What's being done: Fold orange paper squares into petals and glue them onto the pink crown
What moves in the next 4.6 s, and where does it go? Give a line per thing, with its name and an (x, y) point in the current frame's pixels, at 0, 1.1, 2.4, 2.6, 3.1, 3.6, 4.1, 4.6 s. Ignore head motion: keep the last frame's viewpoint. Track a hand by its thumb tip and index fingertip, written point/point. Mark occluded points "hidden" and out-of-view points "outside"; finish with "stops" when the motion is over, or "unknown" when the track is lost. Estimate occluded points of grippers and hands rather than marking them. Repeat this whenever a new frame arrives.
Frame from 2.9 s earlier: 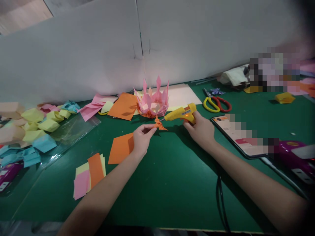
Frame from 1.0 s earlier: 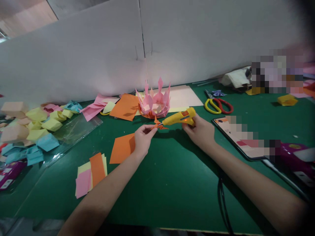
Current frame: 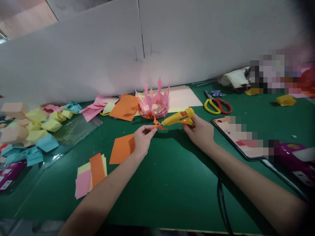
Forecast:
folded orange paper petal: (158, 125) (159, 125) (175, 121) (180, 117) (177, 115) (168, 111) stops
yellow hot glue gun: (181, 117) (188, 111) (203, 111) stops
left hand: (157, 129)/(155, 127) (157, 129)/(155, 127) (171, 122)/(168, 127) (178, 117)/(176, 120) (156, 103)/(165, 93) (159, 103)/(167, 92) (162, 106)/(164, 96) (163, 110)/(163, 107)
right hand: (185, 124)/(185, 120) (185, 119)/(191, 117) (175, 128)/(170, 128) (179, 124)/(175, 124) (180, 111)/(178, 114) (170, 111)/(169, 112) stops

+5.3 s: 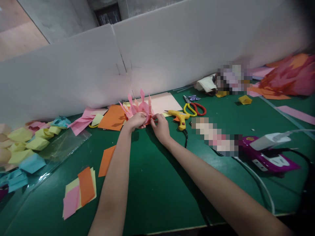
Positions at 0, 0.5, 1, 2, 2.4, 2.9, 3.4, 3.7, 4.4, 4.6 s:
left hand: (146, 123)/(149, 122) (145, 124)/(148, 122) (146, 124)/(147, 122) (147, 123)/(147, 122) (145, 124)/(147, 122) (146, 124)/(147, 124) (145, 127)/(143, 123) stops

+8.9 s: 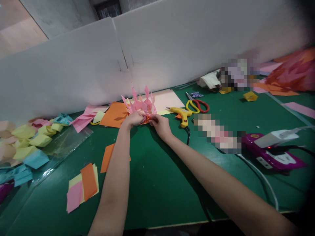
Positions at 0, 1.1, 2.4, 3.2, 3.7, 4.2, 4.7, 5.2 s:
folded orange paper petal: (148, 118) (147, 117) (148, 118) (148, 119) (146, 119) (146, 120) (145, 121) (140, 124)
left hand: (142, 121)/(142, 120) (141, 122)/(139, 120) (143, 122)/(140, 120) (148, 119)/(143, 120) (145, 123)/(143, 121) (145, 123)/(144, 121) (143, 124)/(143, 123) (141, 121)/(139, 121)

